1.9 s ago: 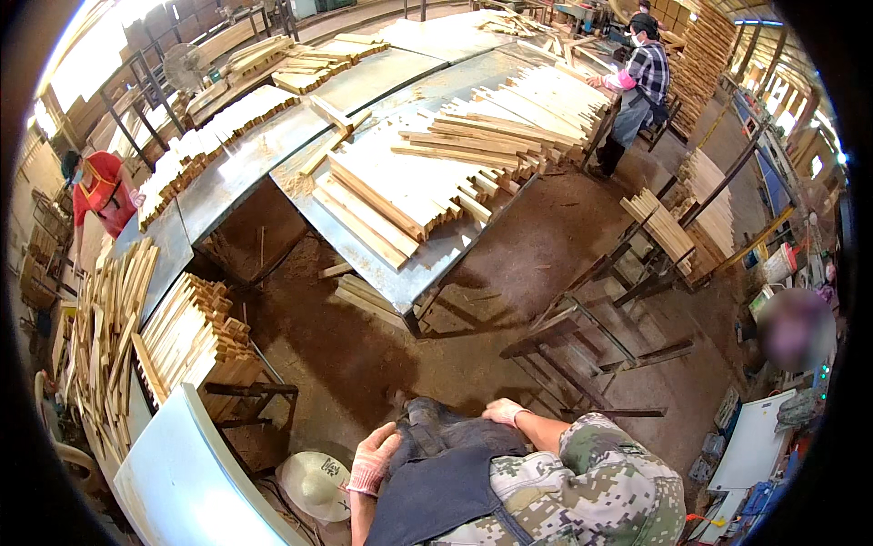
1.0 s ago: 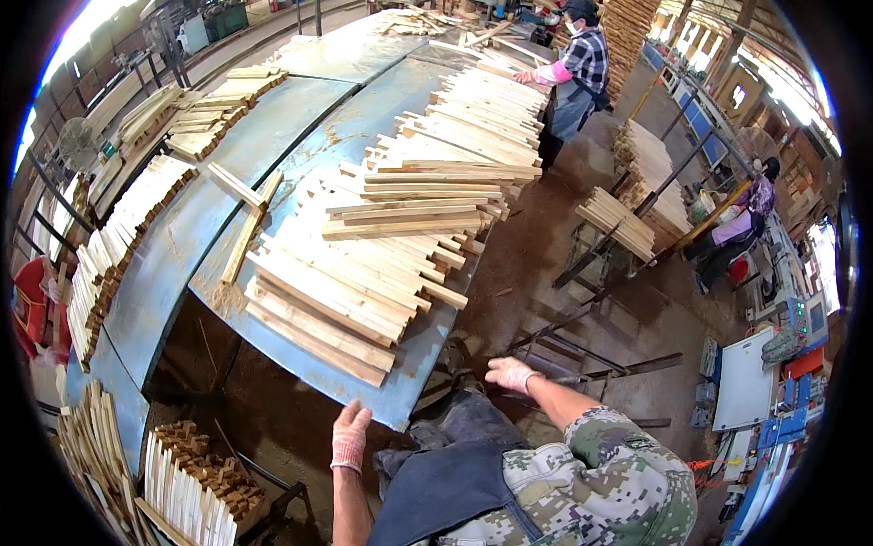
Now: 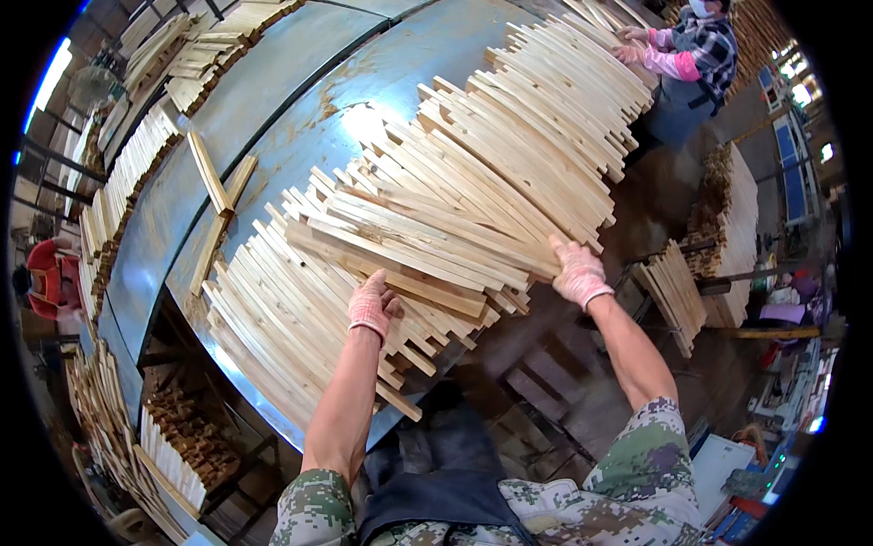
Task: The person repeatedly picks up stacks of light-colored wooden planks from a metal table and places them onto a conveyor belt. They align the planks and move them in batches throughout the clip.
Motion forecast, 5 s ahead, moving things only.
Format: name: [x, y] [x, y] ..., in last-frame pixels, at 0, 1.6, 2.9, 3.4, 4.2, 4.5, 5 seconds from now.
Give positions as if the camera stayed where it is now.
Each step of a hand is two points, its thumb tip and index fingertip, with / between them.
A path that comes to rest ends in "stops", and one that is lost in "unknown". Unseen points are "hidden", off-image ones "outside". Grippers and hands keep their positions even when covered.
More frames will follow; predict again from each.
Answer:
small bundle of wooden planks: [416, 246] [384, 241] [532, 488] [598, 502] [539, 445] [537, 445] [529, 447]
left hand: [379, 270]/[382, 278] [413, 295]/[374, 285] [461, 520]/[461, 478] [557, 499]/[561, 483] [506, 455]/[504, 440] [487, 461]/[484, 444] [402, 473]/[399, 463]
right hand: [564, 276]/[556, 238] [456, 262]/[476, 231] [518, 505]/[550, 495] [585, 504]/[603, 506] [519, 459]/[543, 461] [513, 468]/[533, 465] [447, 492]/[454, 491]

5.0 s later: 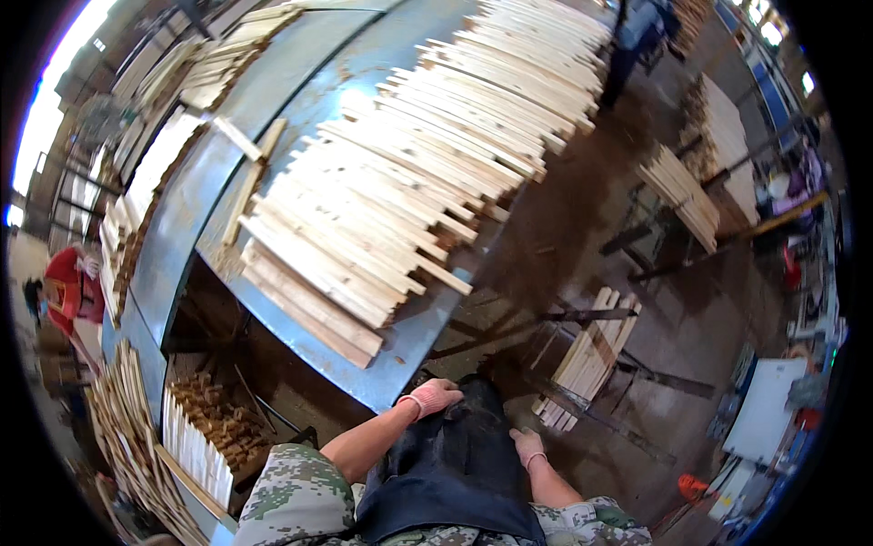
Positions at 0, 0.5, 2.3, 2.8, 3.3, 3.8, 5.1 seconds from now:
wide stack of wooden planks: [341, 259] [341, 259] [344, 244] [344, 236] [344, 238] [337, 235] [320, 253]
left hand: [462, 396]/[457, 391] [359, 359]/[353, 357] [338, 310]/[337, 311] [332, 300]/[326, 303] [345, 305]/[333, 309] [329, 300]/[316, 306] [285, 322]/[299, 324]
right hand: [514, 429]/[521, 431] [485, 287]/[507, 263] [488, 224]/[505, 191] [484, 229]/[501, 198] [468, 250]/[485, 211] [451, 267]/[461, 224] [418, 278]/[429, 250]

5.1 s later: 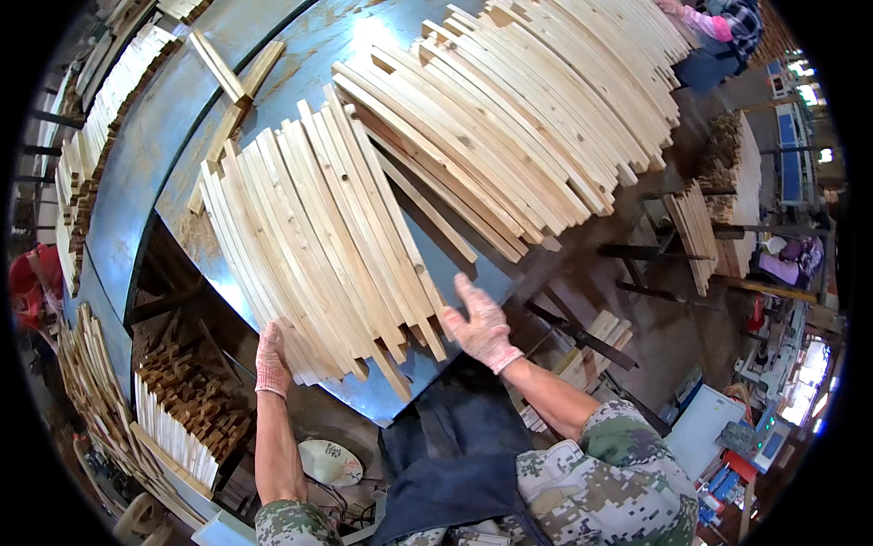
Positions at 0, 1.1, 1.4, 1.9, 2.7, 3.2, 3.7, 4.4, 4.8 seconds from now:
wide stack of wooden planks: [321, 246] [368, 329] [400, 372] [397, 373] [252, 514] outside outside outside outside
left hand: [272, 322]/[286, 316] [303, 384]/[308, 352] [324, 406]/[336, 384] [327, 407]/[339, 389] outside/[263, 545] outside outside outside outside
right hand: [448, 306]/[465, 270] [475, 308]/[454, 295] [488, 353]/[470, 342] [484, 337]/[463, 330] [219, 437]/[226, 438] [210, 527]/[224, 524] [196, 532]/[210, 530] [201, 532]/[208, 521] [213, 541]/[205, 522]

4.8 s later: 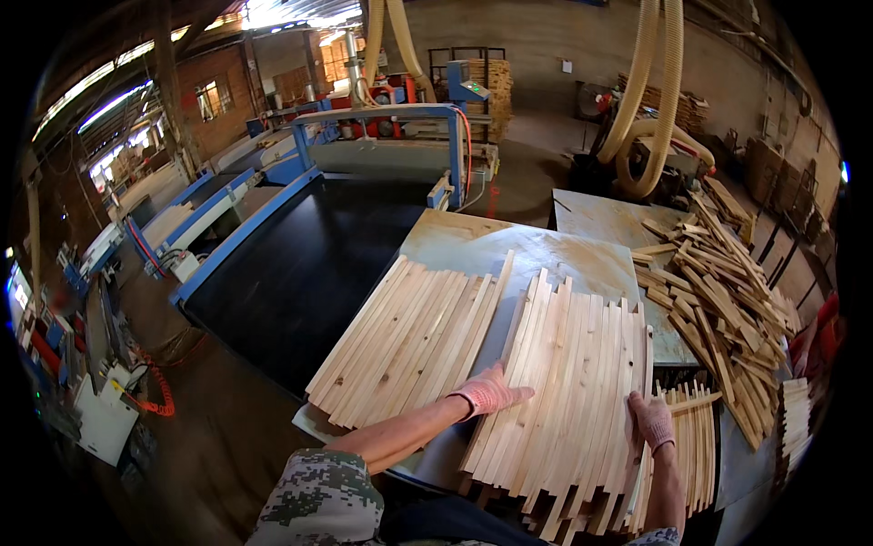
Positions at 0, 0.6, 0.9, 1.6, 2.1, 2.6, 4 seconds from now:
wide stack of wooden planks: [566, 396] [567, 392] [526, 368] [310, 310] [280, 302] [243, 271] [245, 270]
flat row of wooden planks: [406, 341] [406, 341] [406, 341] [406, 341] [406, 341] [406, 341] [317, 312]
left hand: [532, 392]/[498, 362] [529, 399]/[513, 372] [471, 380]/[454, 346] [262, 310]/[268, 298] [255, 285]/[248, 281] [206, 304]/[211, 296] [274, 335]/[270, 308]
right hand: [634, 397]/[642, 417] [642, 391]/[644, 406] [607, 367]/[614, 379] [353, 304]/[368, 320] [297, 301]/[309, 319] [265, 276]/[277, 282] [342, 320]/[361, 328]

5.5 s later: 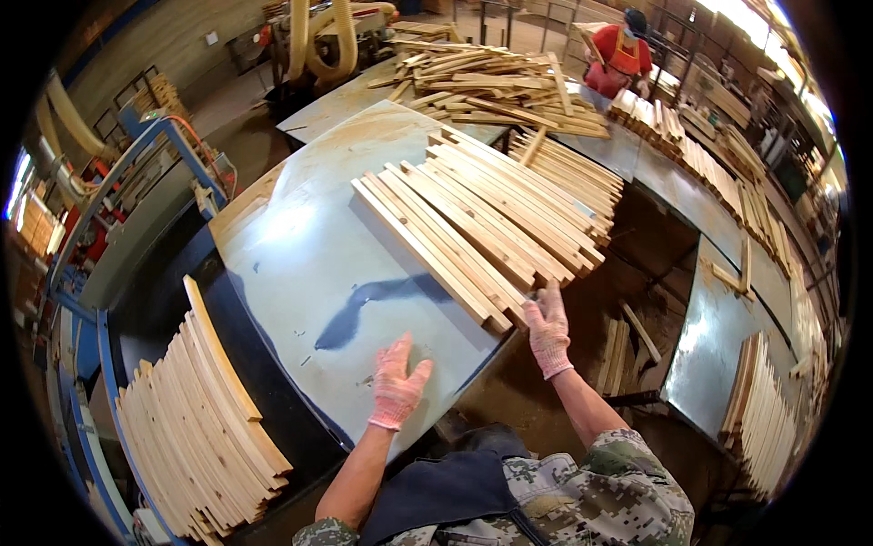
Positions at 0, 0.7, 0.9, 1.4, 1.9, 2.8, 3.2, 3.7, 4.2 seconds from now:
narrow bundle of wooden planks: [439, 248] [421, 257] [417, 259] [378, 291] [260, 370] stops
small stack of wooden planks: [518, 205] [518, 205] [518, 205] [518, 205] [518, 205] [518, 205] [518, 205] [518, 205] [505, 217]
single wooden plank: hidden hidden hidden hidden hidden [308, 315] [296, 320] [313, 339] [313, 339]
left hand: [428, 367]/[407, 339] [462, 351]/[428, 319] [462, 355]/[428, 320] [421, 389]/[390, 355] [299, 500]/[276, 483] [154, 518]/[139, 527] [151, 520]/[136, 515] [237, 459]/[227, 434] [312, 372]/[285, 366]
right hand: [526, 304]/[550, 282] [465, 279]/[478, 251] [461, 276]/[472, 249] [411, 260]/[418, 269] [267, 361]/[280, 350] [351, 343]/[356, 313] [339, 350]/[346, 332] [361, 339]/[370, 296] [528, 178]/[545, 167]

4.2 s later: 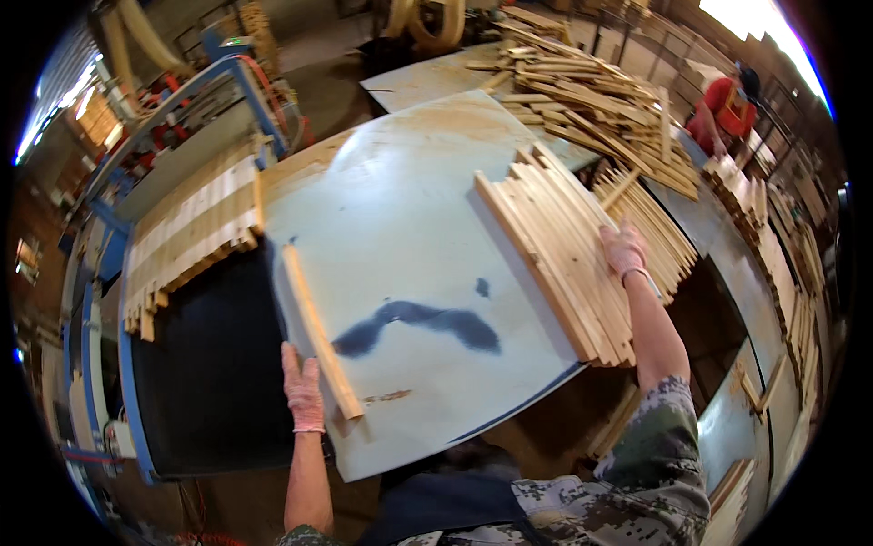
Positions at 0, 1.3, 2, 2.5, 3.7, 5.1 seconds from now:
small stack of wooden planks: [566, 259] [357, 317] hidden hidden hidden hidden
left hand: [312, 361]/[289, 343] [304, 323]/[298, 311] [667, 387]/[665, 370] [694, 343]/[685, 333] [753, 277]/[741, 268] [756, 269]/[749, 255]
right hand: [604, 227]/[625, 219] [501, 363]/[492, 344] [611, 474]/[602, 476] [622, 449]/[616, 452] [769, 308]/[775, 317] [771, 308]/[781, 315]

